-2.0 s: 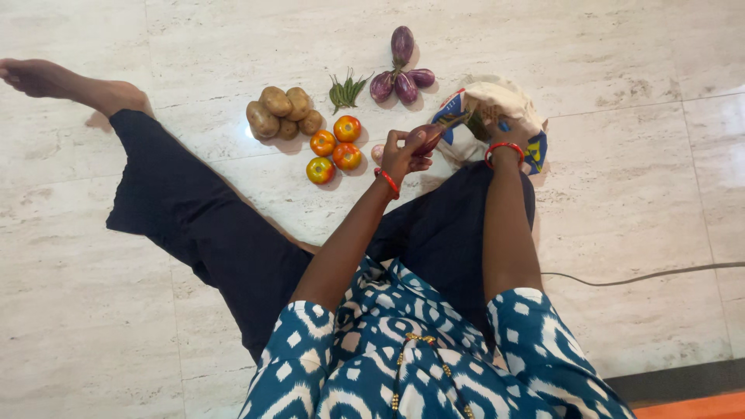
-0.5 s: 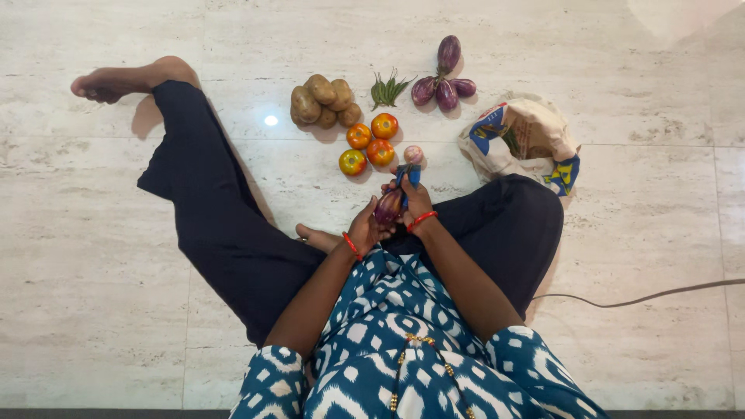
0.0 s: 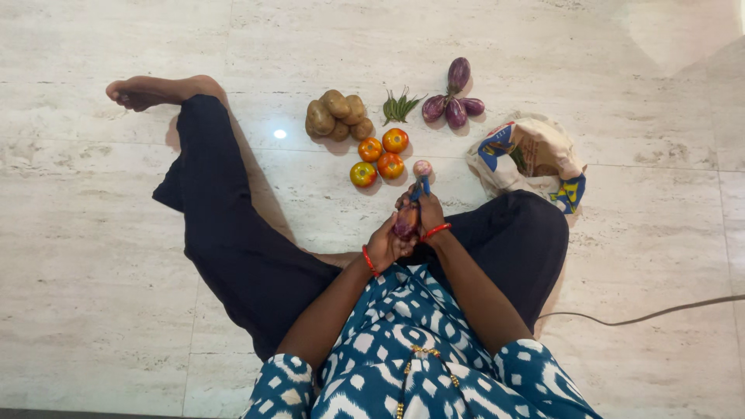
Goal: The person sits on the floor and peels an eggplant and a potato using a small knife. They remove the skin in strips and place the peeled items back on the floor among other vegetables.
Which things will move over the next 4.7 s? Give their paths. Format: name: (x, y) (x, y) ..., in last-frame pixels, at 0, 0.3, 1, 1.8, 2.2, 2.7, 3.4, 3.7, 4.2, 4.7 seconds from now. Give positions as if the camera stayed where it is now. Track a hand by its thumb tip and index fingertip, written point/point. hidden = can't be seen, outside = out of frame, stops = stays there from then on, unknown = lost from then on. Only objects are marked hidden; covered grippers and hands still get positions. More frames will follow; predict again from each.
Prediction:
long-stemmed purple eggplant: (405, 222) (400, 222) (383, 205) (379, 207) (360, 215) (376, 223) (406, 205) (402, 208) (398, 211) (397, 200)
small blue scrub pad: (420, 190) (419, 200) (392, 197) (377, 202) (363, 208) (389, 203) (424, 197) (421, 195) (416, 193) (410, 191)
left hand: (393, 212)/(415, 222) (385, 208)/(415, 226) (378, 196)/(386, 192) (373, 201)/(371, 192) (349, 193)/(357, 191) (369, 199)/(378, 192) (392, 219)/(393, 214) (388, 217)/(390, 220) (387, 217)/(386, 218) (381, 211)/(387, 217)
right hand: (417, 188)/(411, 194) (434, 180)/(414, 201) (385, 215)/(395, 189) (383, 209)/(377, 193) (369, 229)/(361, 205) (368, 238)/(372, 195) (419, 190)/(410, 191) (398, 203)/(397, 192) (388, 204)/(390, 205) (413, 189)/(403, 180)

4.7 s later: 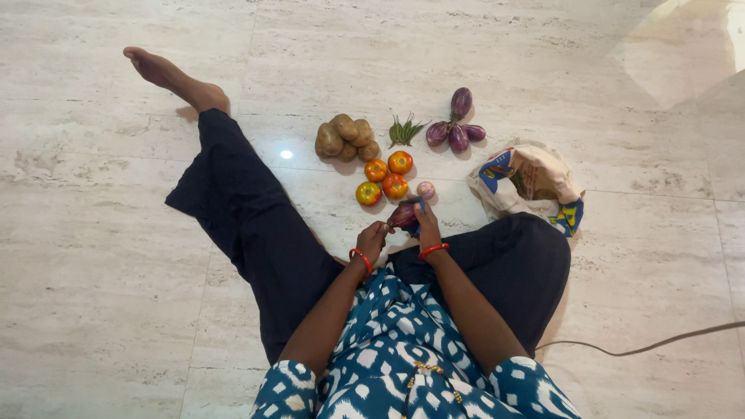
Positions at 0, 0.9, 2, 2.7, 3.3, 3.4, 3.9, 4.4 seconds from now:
small blue scrub pad: (416, 207) (401, 212) hidden (412, 203) (408, 204) (406, 206) (391, 216) (413, 203)
right hand: (418, 204)/(409, 196) (397, 217)/(393, 208) (381, 231)/(378, 215) (421, 203)/(409, 205) (412, 209)/(408, 199) (408, 213)/(406, 197) (380, 235)/(372, 216) (418, 204)/(413, 203)

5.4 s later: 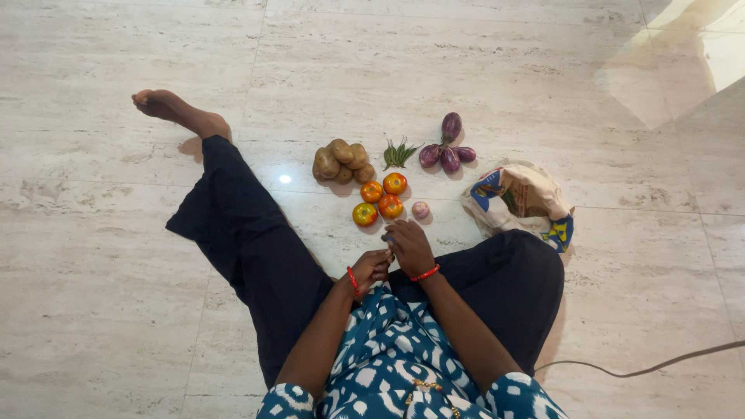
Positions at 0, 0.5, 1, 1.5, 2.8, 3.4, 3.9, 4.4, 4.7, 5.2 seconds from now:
long-stemmed purple eggplant: (395, 237) (403, 238) (394, 237) (399, 246) (396, 214) (408, 206) (412, 217) (414, 221) (413, 216) (410, 217)
small blue scrub pad: (390, 236) (409, 224) hidden hidden (398, 229) (410, 231) (434, 217) (432, 208) (418, 223) (411, 235)
left hand: (387, 250)/(387, 261) (388, 250)/(391, 261) (384, 248)/(387, 259) (392, 257)/(394, 268) (399, 247)/(392, 242) (405, 248)/(401, 235) (407, 254)/(403, 240) (406, 258)/(403, 245) (403, 257)/(403, 242) (398, 251)/(408, 258)
right hand: (392, 242)/(388, 234) (419, 224)/(404, 226) (393, 235)/(389, 225) (396, 234)/(396, 236) (400, 241)/(391, 229) (413, 243)/(409, 231) (433, 231)/(431, 217) (435, 227)/(433, 213) (425, 236)/(421, 226) (415, 246)/(412, 236)

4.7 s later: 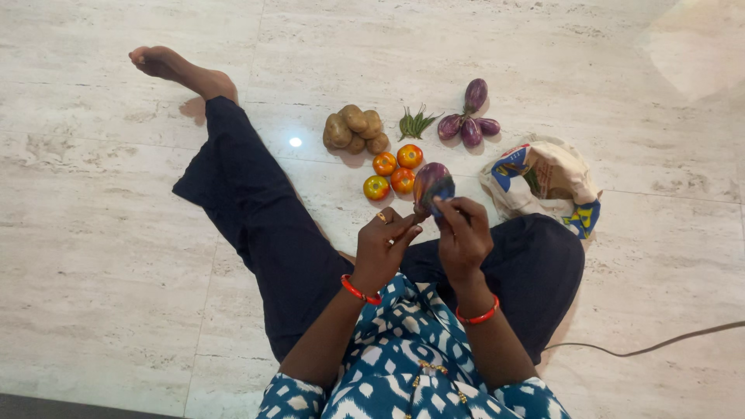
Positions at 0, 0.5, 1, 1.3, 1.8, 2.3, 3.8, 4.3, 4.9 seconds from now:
long-stemmed purple eggplant: (432, 187) (428, 188) (430, 191) (433, 199) (435, 206) (431, 206) (424, 211) (426, 209) (424, 230)
small blue scrub pad: (438, 196) (429, 209) (432, 215) (457, 188) (461, 183) (453, 188) (454, 204) (457, 223) (435, 224)
left hand: (419, 231)/(419, 214) (413, 224)/(424, 231) (416, 230)/(429, 237) (420, 235)/(431, 243) (422, 242)/(430, 254) (422, 240)/(431, 252) (438, 235)/(419, 190) (420, 215)/(427, 199) (427, 233)/(429, 229)
right hand: (444, 210)/(441, 199) (433, 220)/(431, 210) (435, 222)/(434, 212) (460, 205)/(460, 192) (463, 199)/(462, 187) (456, 203)/(456, 190) (449, 215)/(452, 206) (449, 225)/(455, 218) (434, 230)/(428, 217)

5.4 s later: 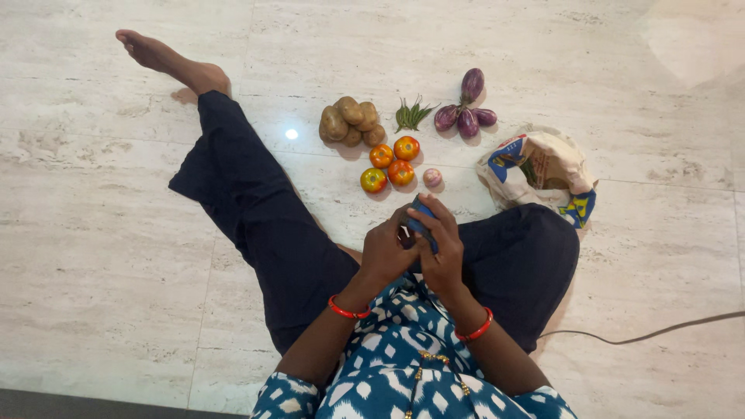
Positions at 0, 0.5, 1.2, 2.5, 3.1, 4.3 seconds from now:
long-stemmed purple eggplant: (410, 230) (418, 225) (419, 224) (403, 217) (381, 209) (381, 217)
small blue scrub pad: (421, 221) (434, 212) (437, 210) (433, 227) (405, 231) (411, 233)
left hand: (425, 239)/(414, 206) (425, 245)/(410, 206) (429, 245)/(412, 207) (411, 234)/(402, 205) (388, 220)/(372, 192) (398, 223)/(383, 197)
right hand: (417, 231)/(412, 214) (431, 211)/(418, 201) (437, 209)/(421, 199) (426, 230)/(423, 210) (416, 237)/(415, 215) (411, 238)/(412, 228)

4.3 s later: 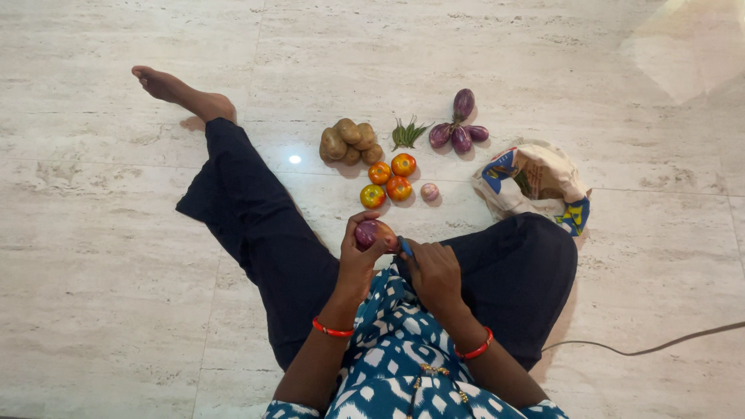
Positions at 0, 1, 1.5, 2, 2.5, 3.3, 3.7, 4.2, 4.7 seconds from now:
long-stemmed purple eggplant: (375, 235) (374, 227) (362, 222) (344, 220) (388, 241) (410, 253) (392, 235) (407, 254) (391, 237)
small blue scrub pad: (404, 249) (406, 258) (405, 265) (398, 265) (422, 252) (424, 253) (398, 250) (421, 237) (402, 248)
left hand: (391, 240)/(377, 216) (378, 239)/(365, 206) (366, 232)/(352, 203) (348, 231)/(331, 203) (390, 247)/(380, 222) (395, 242)/(395, 251) (380, 234)/(387, 230) (395, 243)/(409, 246) (377, 232)/(386, 232)
right hand: (404, 254)/(405, 244) (403, 257)/(397, 266) (399, 265)/(403, 268) (401, 270)/(398, 240) (418, 254)/(416, 234) (423, 258)/(422, 232) (400, 269)/(395, 240) (421, 243)/(417, 218) (403, 265)/(395, 242)

